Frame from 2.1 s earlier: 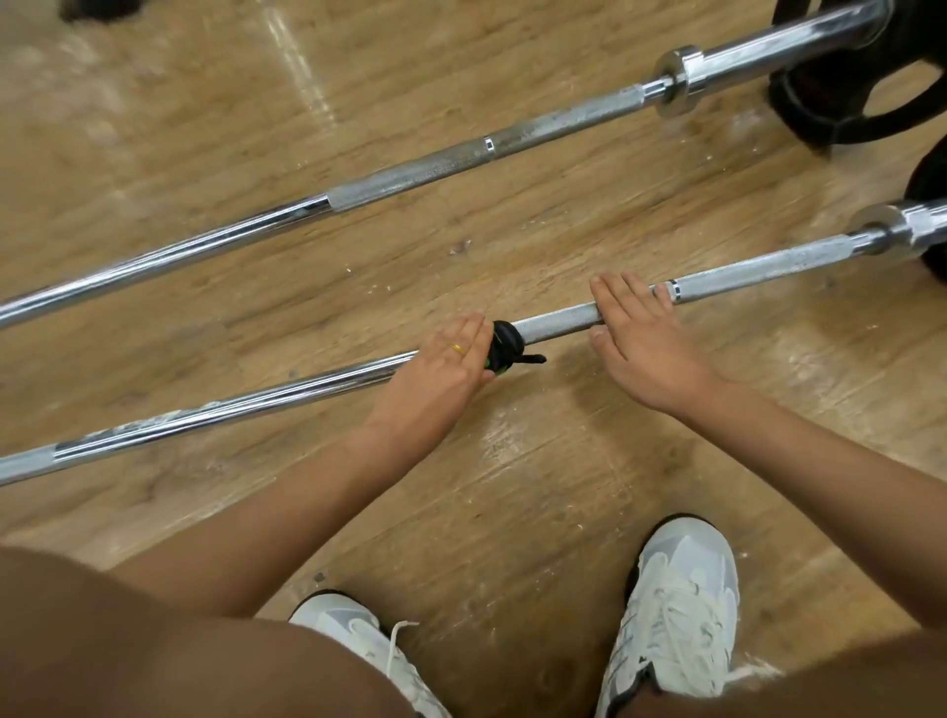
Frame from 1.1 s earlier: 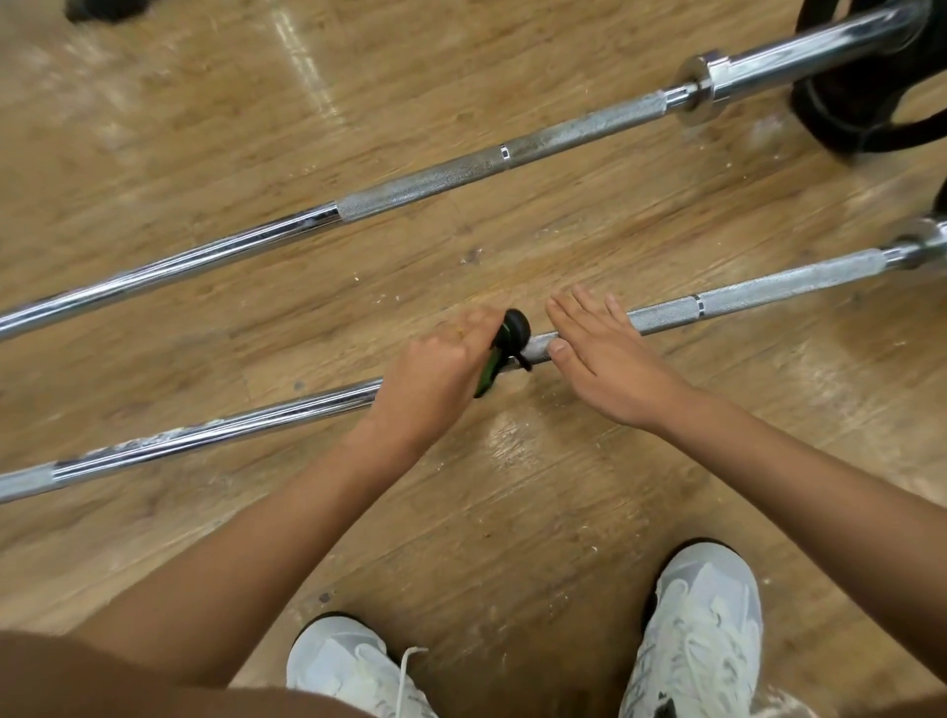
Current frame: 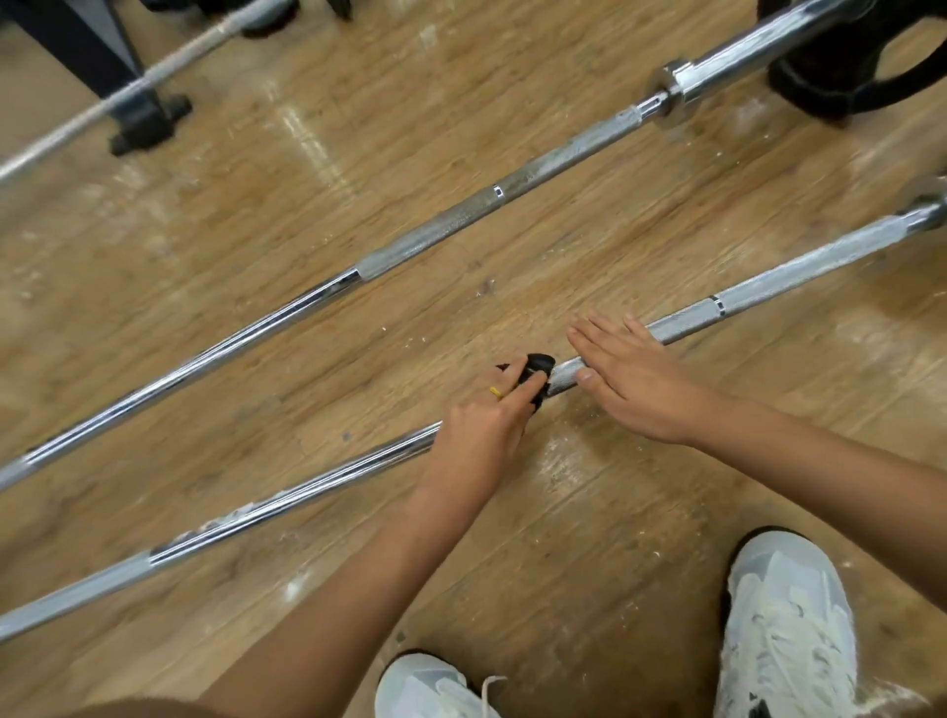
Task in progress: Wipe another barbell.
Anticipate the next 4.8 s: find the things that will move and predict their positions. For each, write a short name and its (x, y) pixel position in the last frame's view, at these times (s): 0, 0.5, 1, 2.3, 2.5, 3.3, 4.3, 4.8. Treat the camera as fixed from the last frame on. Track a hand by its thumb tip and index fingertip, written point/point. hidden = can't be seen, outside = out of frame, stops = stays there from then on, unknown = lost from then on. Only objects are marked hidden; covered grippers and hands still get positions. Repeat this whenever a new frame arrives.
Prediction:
green and black cloth: (527, 379) (530, 379) (514, 403) (512, 451) (497, 459) (491, 456) (478, 434) (514, 429)
chrome barbell with black plates: (337, 478) (346, 471) (346, 481) (354, 534) (356, 535) (355, 533) (358, 534) (344, 526)
left hand: (522, 417)/(540, 386) (510, 407)/(549, 361) (507, 399)/(511, 371) (494, 484)/(515, 428) (486, 483)/(504, 430) (472, 492)/(493, 436) (457, 417)/(497, 374) (539, 460)/(543, 407)
right hand: (581, 367)/(570, 321) (586, 363)/(570, 317) (588, 376)/(575, 326) (613, 434)/(602, 372) (610, 436)/(601, 372) (618, 430)/(595, 367) (617, 433)/(593, 370) (608, 419)/(590, 364)

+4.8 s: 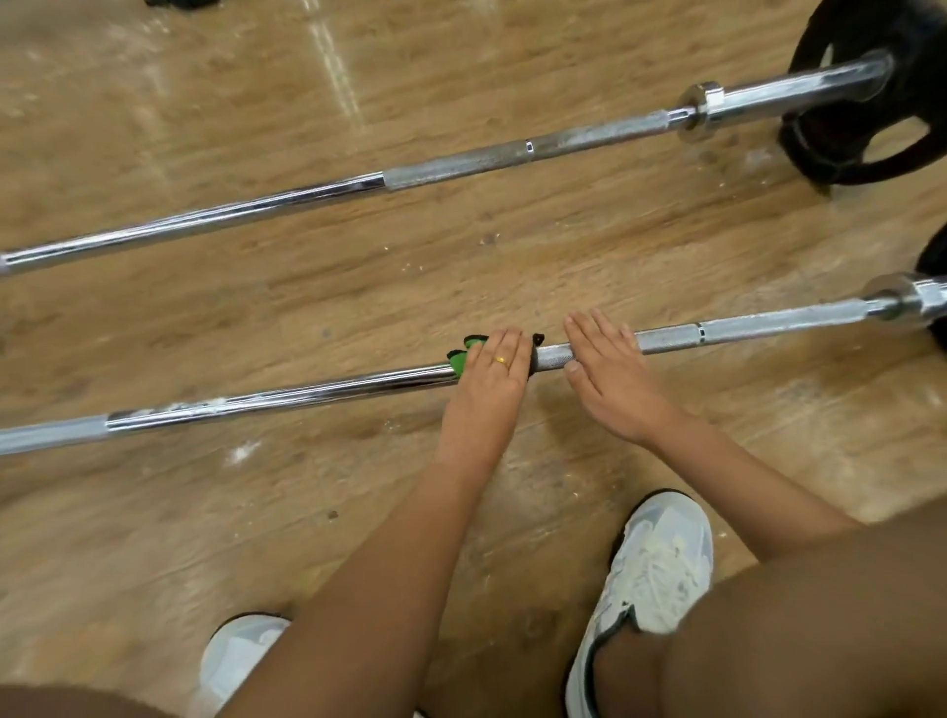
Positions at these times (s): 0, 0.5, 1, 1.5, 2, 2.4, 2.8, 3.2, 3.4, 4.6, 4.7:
green and black cloth: (488, 354) (446, 341) (467, 326) (465, 309) (469, 312) (443, 322) (461, 308) (466, 302) (464, 305) (425, 312) (434, 313)
chrome barbell with black plates: (317, 392) (319, 374) (318, 355) (318, 338) (316, 344) (316, 345) (324, 336) (311, 339) (310, 344) (323, 335) (324, 336)
left hand: (502, 385)/(519, 341) (464, 352)/(469, 321) (480, 341)/(489, 304) (478, 326)/(490, 287) (485, 331)/(495, 292) (454, 342)/(461, 298) (465, 324)/(487, 293) (465, 315)/(490, 290) (438, 303)/(475, 275) (438, 323)/(448, 292) (447, 325)/(458, 290)
right hand: (572, 359)/(568, 316) (566, 337)/(566, 298) (556, 319)/(561, 280) (550, 301)/(556, 263) (553, 306)/(557, 267) (552, 307)/(557, 267) (552, 297)/(560, 258) (549, 296)/(557, 257) (544, 297)/(561, 261) (510, 311)/(514, 275) (510, 312)/(514, 276)

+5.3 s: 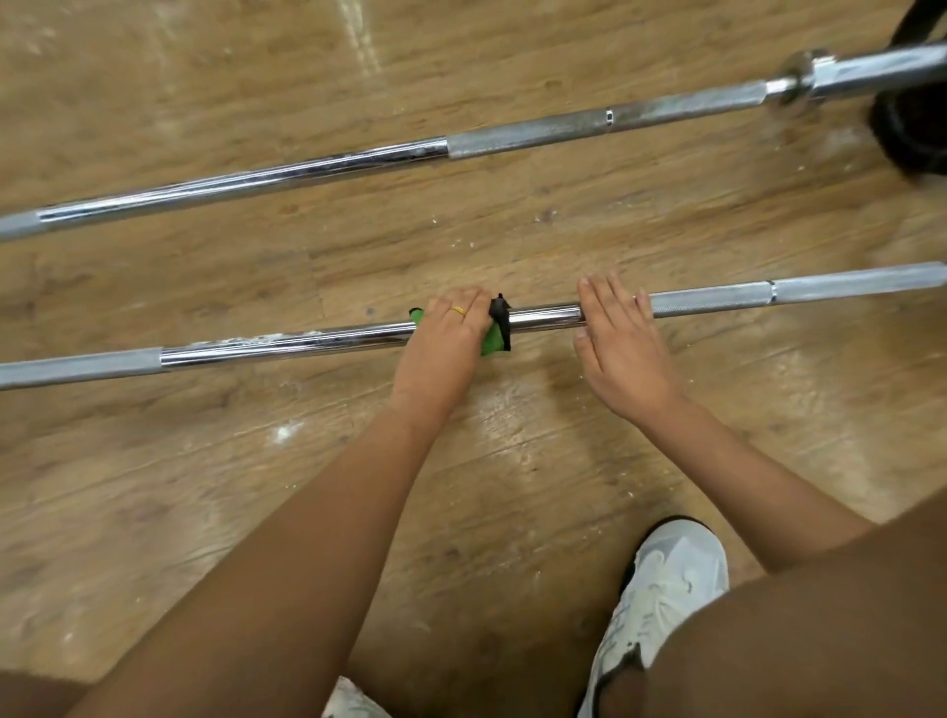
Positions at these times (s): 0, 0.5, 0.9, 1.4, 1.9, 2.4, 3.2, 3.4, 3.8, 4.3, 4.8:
green and black cloth: (476, 324) (474, 348) (483, 366) (492, 371) (490, 388) (495, 396) (493, 418) (500, 433) (501, 439) (505, 453) (527, 483)
chrome barbell with black plates: (377, 336) (380, 362) (376, 383) (372, 394) (370, 407) (371, 418) (372, 442) (371, 456) (368, 468) (371, 482) (375, 515)
left hand: (467, 328)/(480, 294) (486, 371)/(498, 320) (494, 384)/(510, 334) (550, 385)/(524, 342) (541, 415)/(516, 358) (551, 410)/(520, 359) (540, 462)/(522, 402) (549, 460)/(527, 403) (544, 490)/(533, 430) (547, 480)/(527, 423) (572, 504)/(551, 447)
right hand: (583, 328)/(586, 280) (589, 363)/(594, 310) (590, 385)/(596, 329) (591, 396)/(599, 340) (596, 412)/(603, 355) (598, 422)/(609, 369) (602, 450)/(613, 396) (606, 466)/(618, 412) (608, 426)/(617, 373) (611, 442)/(618, 391) (621, 476)/(631, 420)

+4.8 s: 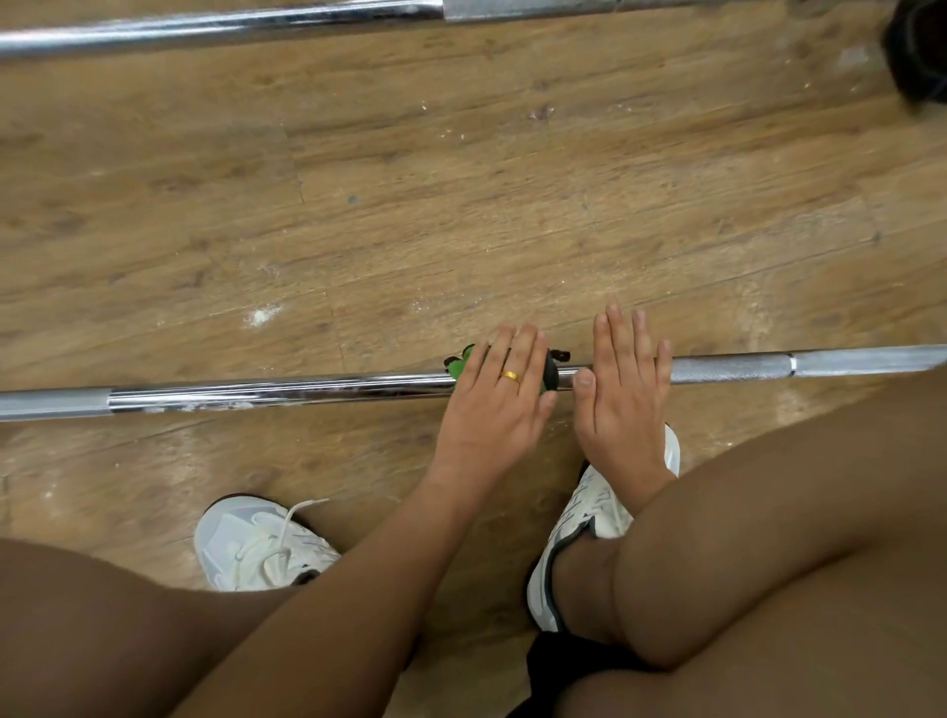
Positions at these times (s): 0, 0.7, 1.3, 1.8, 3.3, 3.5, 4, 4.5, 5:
green and black cloth: (503, 366) (468, 294) (450, 241) (401, 222) (373, 188) (419, 179) (448, 175) (431, 182) (415, 198)
chrome barbell with black plates: (354, 388) (357, 314) (360, 256) (368, 235) (369, 205) (363, 203) (367, 198) (373, 202) (366, 212)
left hand: (544, 385)/(528, 335) (468, 333)/(497, 281) (484, 275)/(474, 229) (420, 221)/(405, 197) (435, 174)/(435, 180) (437, 199)/(437, 160) (453, 202)/(458, 155) (430, 212)/(443, 177) (409, 223)/(425, 172)
right hand: (592, 362)/(609, 311) (582, 294)/(603, 251) (575, 235)/(589, 199) (573, 212)/(582, 183) (570, 171)/(580, 152) (570, 169)/(578, 153) (569, 167)/(577, 151) (570, 169)/(578, 151) (571, 182)/(581, 158)

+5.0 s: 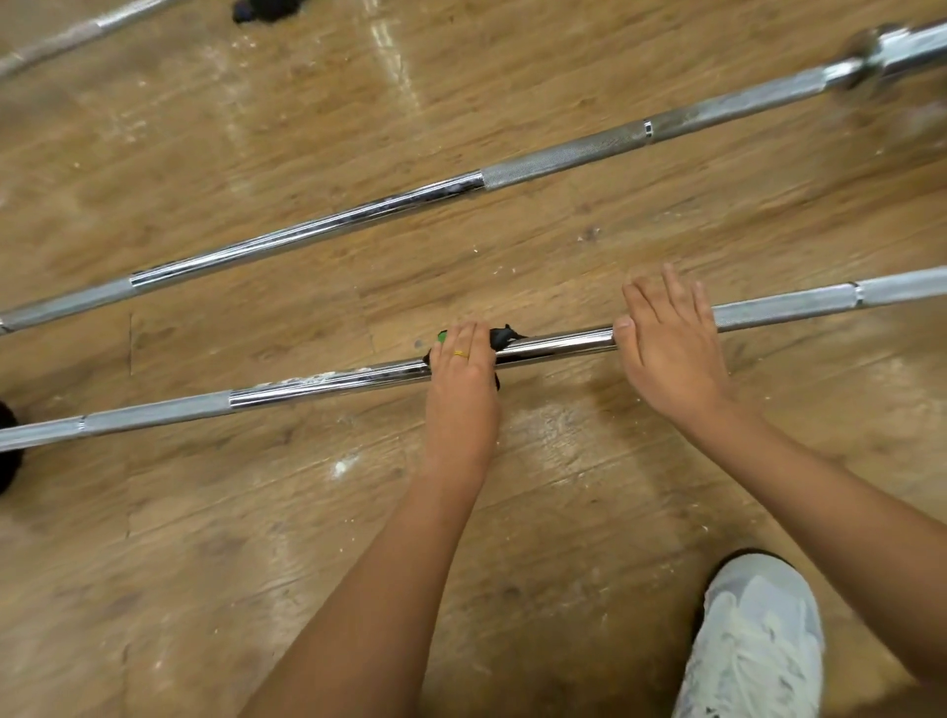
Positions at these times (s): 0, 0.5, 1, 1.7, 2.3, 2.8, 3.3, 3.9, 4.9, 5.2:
green and black cloth: (473, 348) (494, 368) (486, 388) (463, 425) (425, 453) (459, 477) (465, 504) (448, 503) (475, 387) (478, 368)
chrome barbell with black plates: (429, 367) (440, 389) (441, 409) (436, 439) (437, 464) (443, 489) (440, 517) (441, 515) (446, 395) (441, 376)
left hand: (470, 372)/(480, 323) (495, 404)/(502, 349) (490, 407)/(498, 371) (477, 442)/(481, 407) (432, 474)/(435, 440) (472, 498)/(473, 461) (474, 530)/(476, 487) (455, 522)/(457, 479) (463, 397)/(482, 354) (437, 386)/(478, 334)
right hand: (629, 315)/(635, 283) (636, 345)/(643, 305) (643, 369)/(652, 324) (654, 403)/(665, 354) (662, 436)/(673, 381) (672, 467)/(681, 411) (681, 505)/(692, 443) (679, 505)/(687, 444) (637, 368)/(644, 329) (628, 342)/(634, 316)

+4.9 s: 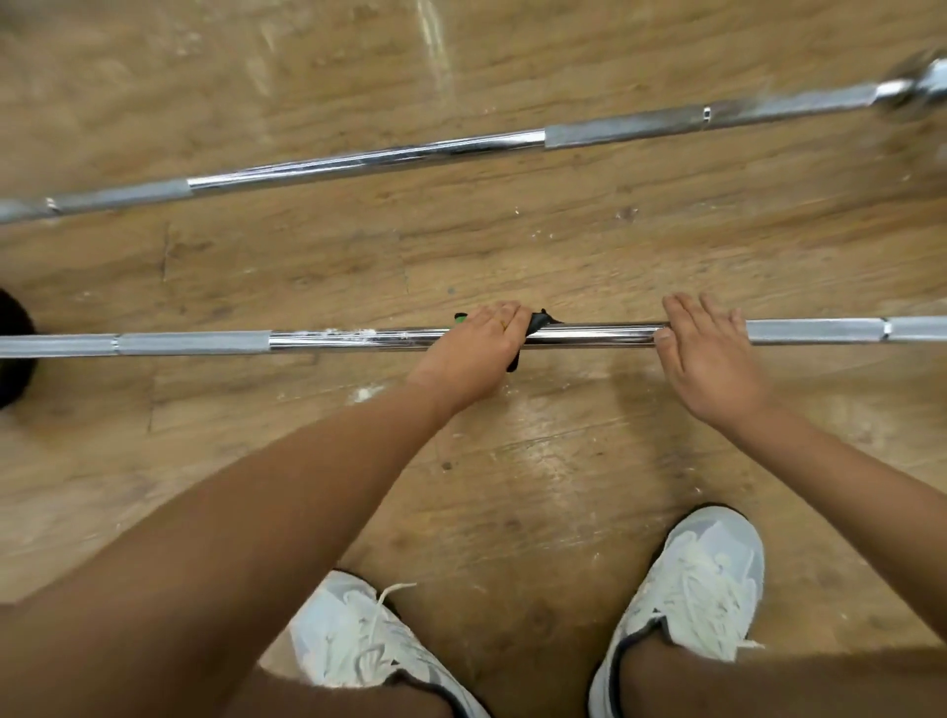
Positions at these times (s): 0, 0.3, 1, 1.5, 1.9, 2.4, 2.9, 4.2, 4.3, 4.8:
green and black cloth: (512, 330) (516, 314) (519, 309) (501, 287) (490, 286) (440, 297) (411, 317) (413, 371) (415, 376) (436, 391)
chrome barbell with black plates: (479, 338) (478, 318) (451, 315) (459, 292) (467, 293) (470, 303) (472, 324) (483, 379) (484, 384) (484, 400)
left hand: (499, 337)/(523, 301) (475, 325)/(521, 282) (481, 334)/(520, 288) (471, 311)/(499, 266) (455, 307)/(487, 265) (423, 328)/(444, 275) (409, 334)/(420, 297) (420, 399)/(420, 355) (431, 404)/(421, 358) (411, 418)/(438, 378)
right hand: (666, 330)/(674, 301) (662, 305)/(665, 289) (610, 328)/(611, 284) (602, 291)/(605, 255) (600, 291)/(604, 254) (604, 305)/(608, 264) (603, 331)/(609, 289) (575, 387)/(583, 344) (576, 395)/(582, 350) (582, 419)/(586, 368)

